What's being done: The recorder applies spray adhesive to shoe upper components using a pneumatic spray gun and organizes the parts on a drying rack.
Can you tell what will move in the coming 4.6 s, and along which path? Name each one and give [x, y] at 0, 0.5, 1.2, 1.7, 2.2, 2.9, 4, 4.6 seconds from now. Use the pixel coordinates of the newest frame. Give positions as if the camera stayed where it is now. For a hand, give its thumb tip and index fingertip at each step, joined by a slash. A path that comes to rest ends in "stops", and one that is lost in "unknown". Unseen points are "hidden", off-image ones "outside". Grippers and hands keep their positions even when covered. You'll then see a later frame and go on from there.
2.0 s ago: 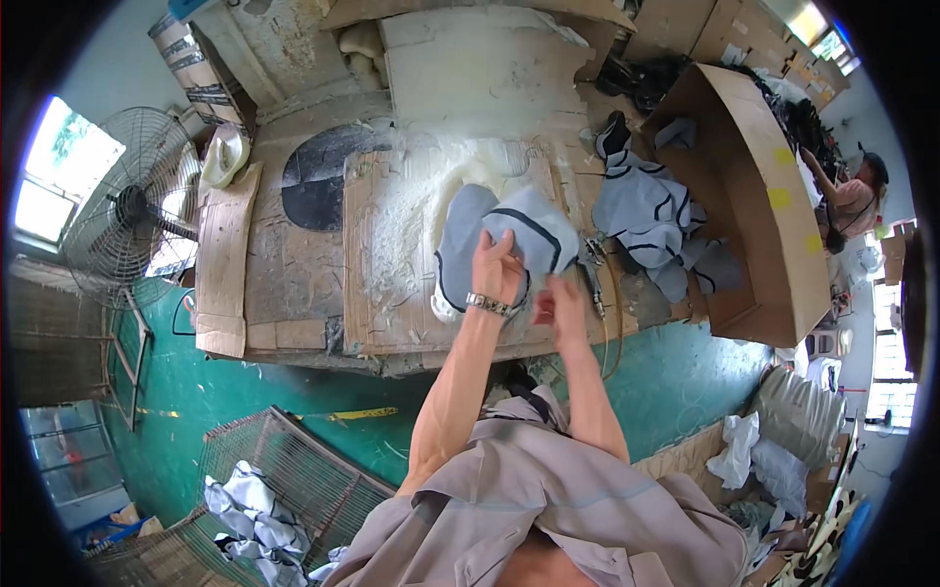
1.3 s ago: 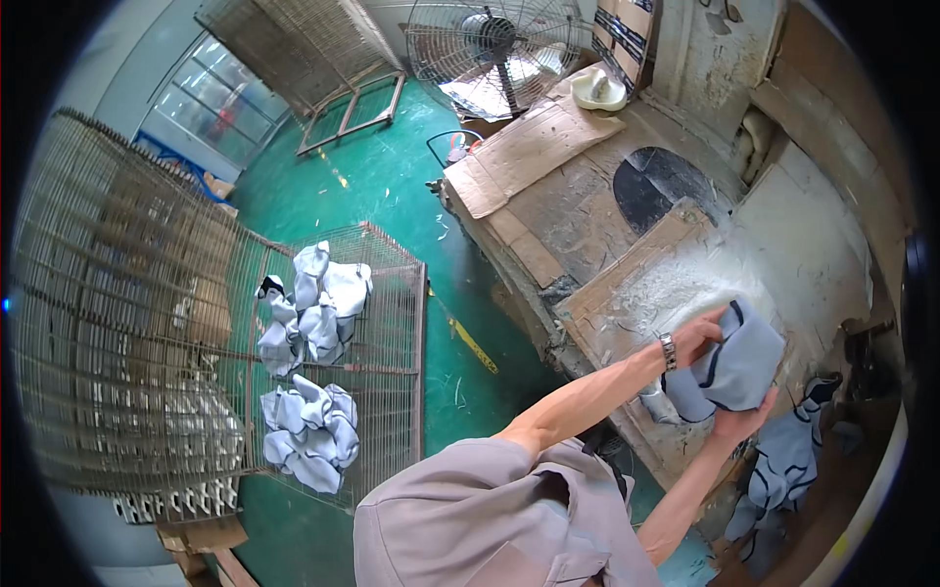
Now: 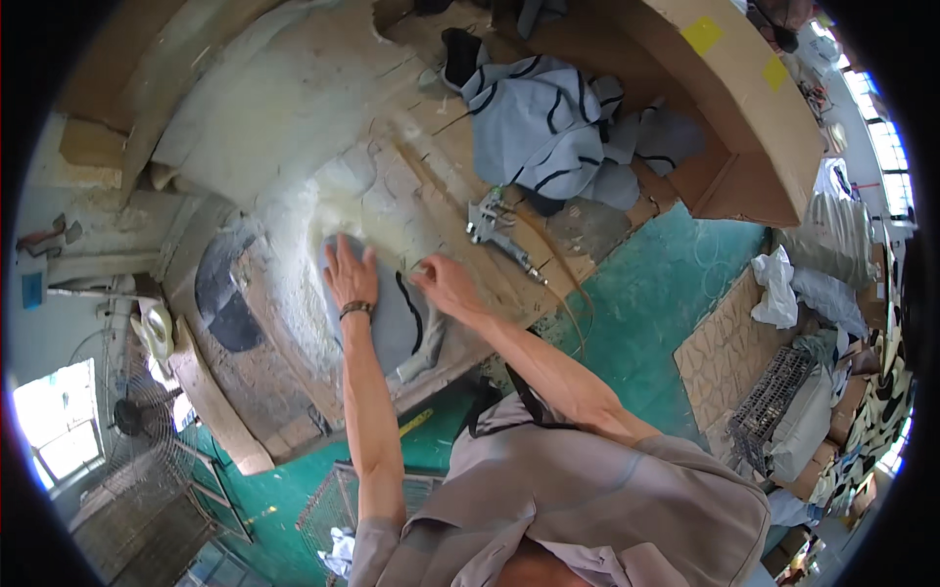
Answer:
gray black-trimmed fabric piece: hidden [564, 134] [382, 328] [346, 324] [396, 321] [372, 305] [326, 333] hidden
gray black-trimmed fabric piece: hidden hidden hidden hidden hidden hidden [385, 284] [377, 326]
left hand: [370, 251]/[339, 235] [387, 237]/[355, 222] [346, 328]/[345, 301] [288, 360]/[303, 313] [360, 384]/[372, 358] [337, 347]/[336, 353] [344, 329]/[360, 324] [349, 367]/[351, 358]
right hand: [421, 273]/[432, 266] [581, 121]/[591, 115] [385, 275]/[394, 238] [390, 282]/[379, 277] [461, 304]/[458, 307] [476, 230]/[494, 215] [464, 263]/[416, 272] [427, 311]/[423, 297]

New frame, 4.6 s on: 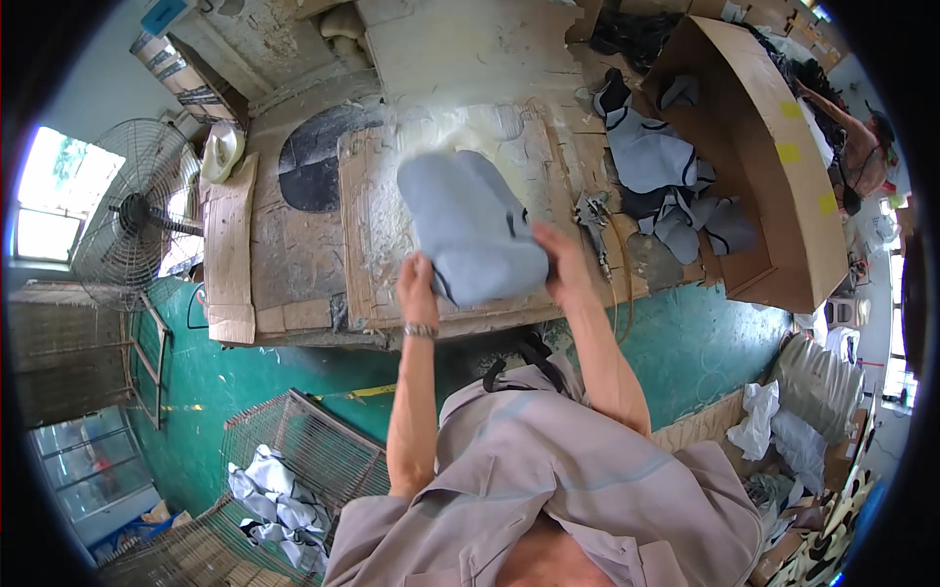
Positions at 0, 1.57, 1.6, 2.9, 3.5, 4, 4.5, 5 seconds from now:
gray black-trimmed fabric piece: hidden [631, 146] [628, 141] [477, 232] [464, 224] [469, 218] stops
gray black-trimmed fabric piece: hidden hidden hidden [642, 199] [642, 199] [645, 192] [609, 195] [524, 231]
left hand: [424, 258]/[427, 253] [411, 206]/[399, 194] [413, 201]/[401, 188] [436, 246]/[429, 241] [427, 219]/[414, 204] [419, 201]/[416, 176] [557, 245]/[537, 196] [528, 241]/[502, 222]
right hand: [538, 231]/[532, 224] [635, 146]/[645, 152] [630, 141]/[641, 147] [517, 225]/[522, 223] [522, 197]/[524, 196] [643, 194]/[651, 203] [636, 183]/[651, 208] [532, 246]/[539, 237]

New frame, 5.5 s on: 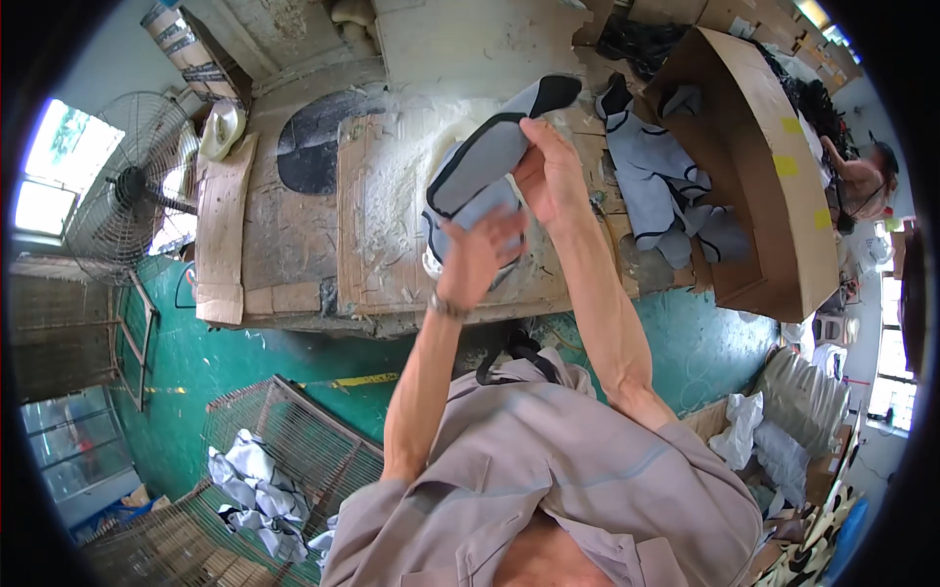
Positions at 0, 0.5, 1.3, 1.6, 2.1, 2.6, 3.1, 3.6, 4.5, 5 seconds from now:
gray black-trimmed fabric piece: [492, 150] [466, 231] [477, 197] [475, 207] [475, 207] [475, 207] [475, 207] hidden hidden hidden
gray black-trimmed fabric piece: [648, 205] [648, 205] [648, 205] [648, 205] [584, 206] [500, 206] [483, 149] [483, 230] [503, 177] [503, 177]
gray black-trimmed fabric piece: hidden hidden [655, 156] [655, 156] [655, 156] [655, 156] [655, 156] [655, 156] [666, 166] [618, 159]
left hand: [446, 218]/[509, 208] [398, 276]/[421, 262] [487, 232]/[482, 202] [481, 229]/[470, 201] [555, 214]/[528, 161] [453, 217]/[463, 204] [384, 159]/[409, 135] [417, 269]/[433, 263] [413, 222]/[409, 211] [452, 160]/[439, 146]
right hand: [529, 118]/[527, 125] [528, 244]/[523, 248] [521, 199]/[521, 206] [660, 212]/[683, 222] [594, 225]/[585, 207] [547, 260]/[549, 284] [557, 134]/[535, 120] [539, 247]/[536, 251] [672, 182]/[673, 195] [645, 185]/[655, 174]

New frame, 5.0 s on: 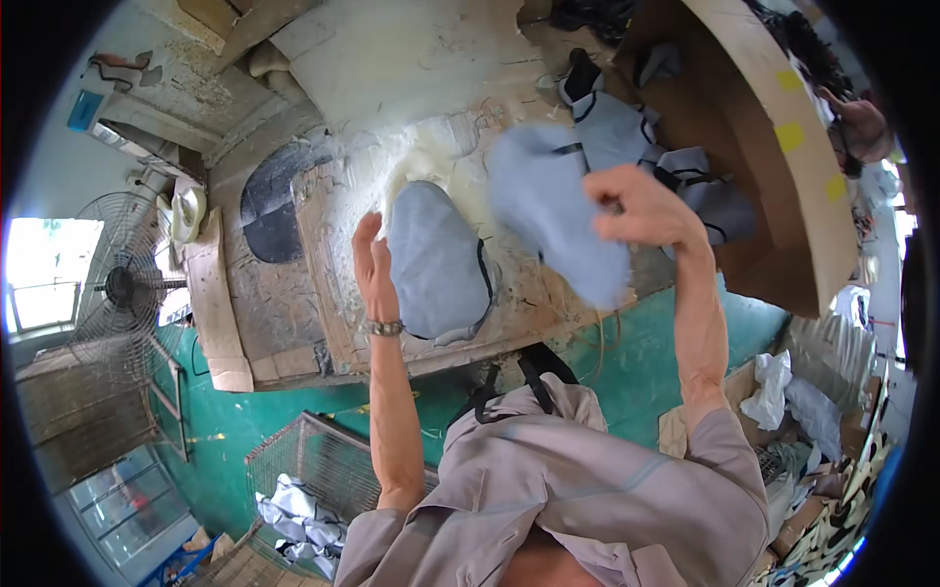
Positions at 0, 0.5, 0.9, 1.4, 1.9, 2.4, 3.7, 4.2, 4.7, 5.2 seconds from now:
gray black-trimmed fabric piece: [558, 210] [455, 326] [425, 285] [441, 302] [447, 286] [441, 261] [388, 238] hidden hidden hidden
gray black-trimmed fabric piece: [613, 132] [613, 132] [613, 132] [613, 132] [613, 132] [613, 132] [463, 327] [455, 261] [432, 262] [435, 261]
gray black-trimmed fabric piece: hidden hidden hidden hidden hidden [667, 228] [667, 228] [667, 228] [667, 228] [645, 200]
left hand: [383, 238]/[371, 216] [394, 331]/[415, 307] [362, 280]/[377, 251] [399, 342]/[404, 325] [403, 327]/[410, 319] [388, 282]/[378, 278] [422, 357]/[427, 326] [411, 259]/[401, 255] [384, 254]/[375, 252] [342, 272]/[332, 264]
right hand: [604, 226]/[617, 206] [481, 235]/[497, 225] [508, 256]/[465, 254] [506, 308]/[502, 304] [511, 300]/[509, 311] [492, 256]/[497, 258] [485, 307]/[479, 299] [493, 249]/[505, 258] [561, 220]/[568, 226] [647, 188]/[641, 198]

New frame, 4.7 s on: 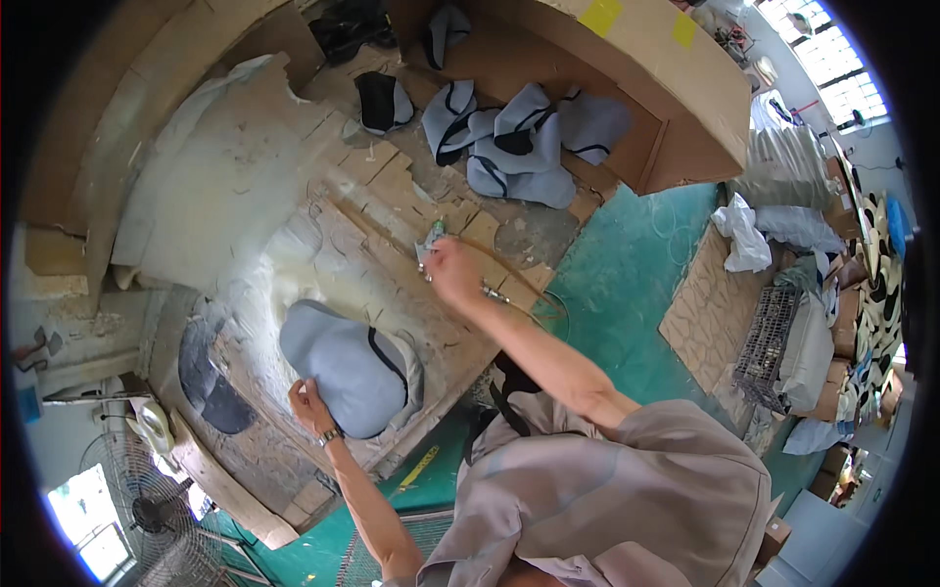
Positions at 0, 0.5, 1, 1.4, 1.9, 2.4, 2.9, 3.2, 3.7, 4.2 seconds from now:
gray black-trimmed fabric piece: [532, 185] [501, 171] [425, 192] [316, 401] [366, 383] [351, 366] [330, 371] stops
gray black-trimmed fabric piece: hidden hidden hidden [508, 169] [508, 169] [508, 169] [497, 136] [378, 309] [357, 392] [319, 423]
left hand: [309, 381]/[301, 382] [281, 426]/[272, 422] [360, 420]/[395, 391] [300, 458]/[301, 410] [348, 438]/[354, 421] [317, 406]/[322, 408] [304, 415]/[309, 403] [332, 346]/[378, 307] [334, 397]/[325, 386] [302, 466]/[299, 442]
right hand: [426, 255]/[438, 254] [496, 158]/[497, 171] [449, 192]/[442, 180] [362, 343]/[359, 341] [421, 356]/[424, 361] [397, 327]/[401, 324] [506, 166]/[500, 158] [433, 317]/[414, 317] [431, 385]/[424, 381] [354, 367]/[342, 359]

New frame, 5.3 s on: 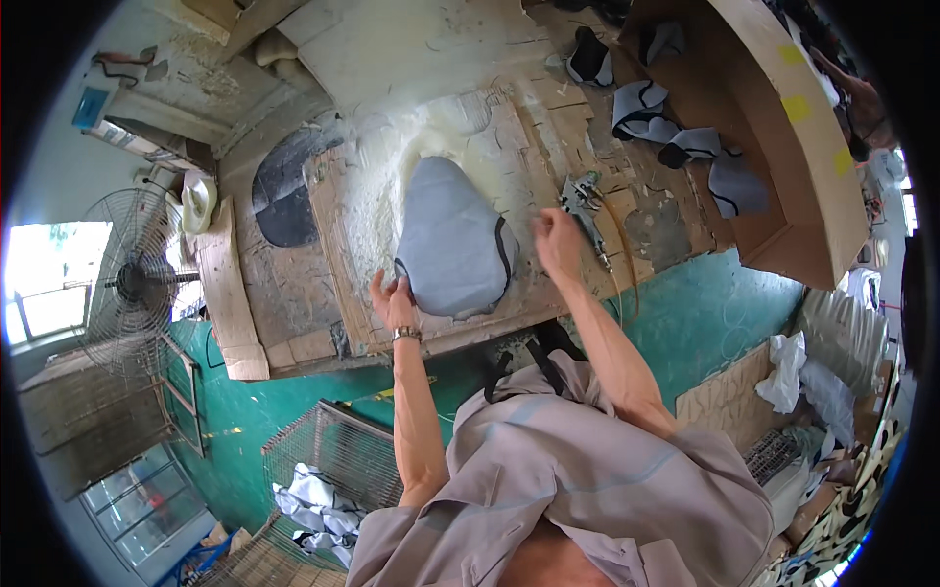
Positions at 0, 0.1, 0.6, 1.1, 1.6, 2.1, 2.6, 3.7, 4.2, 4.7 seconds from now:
metal spray gun: [583, 208] [583, 208] [591, 229] [603, 383] [659, 441] [711, 464] [652, 526] outside outside [679, 542]
left hand: [401, 276]/[379, 269] [391, 290]/[374, 284] [381, 283]/[385, 278] [471, 302]/[456, 242] [465, 316]/[445, 251] [451, 448]/[445, 439] [449, 436]/[446, 431] [422, 447]/[422, 443] [437, 458]/[435, 453] [469, 480]/[466, 476]
right hand: [535, 224]/[542, 213] [562, 226]/[573, 210] [594, 248]/[604, 236] [610, 401]/[612, 382] [648, 457]/[665, 414] [701, 485]/[719, 430] [634, 548]/[661, 503] outside outside [675, 544]/[692, 534]

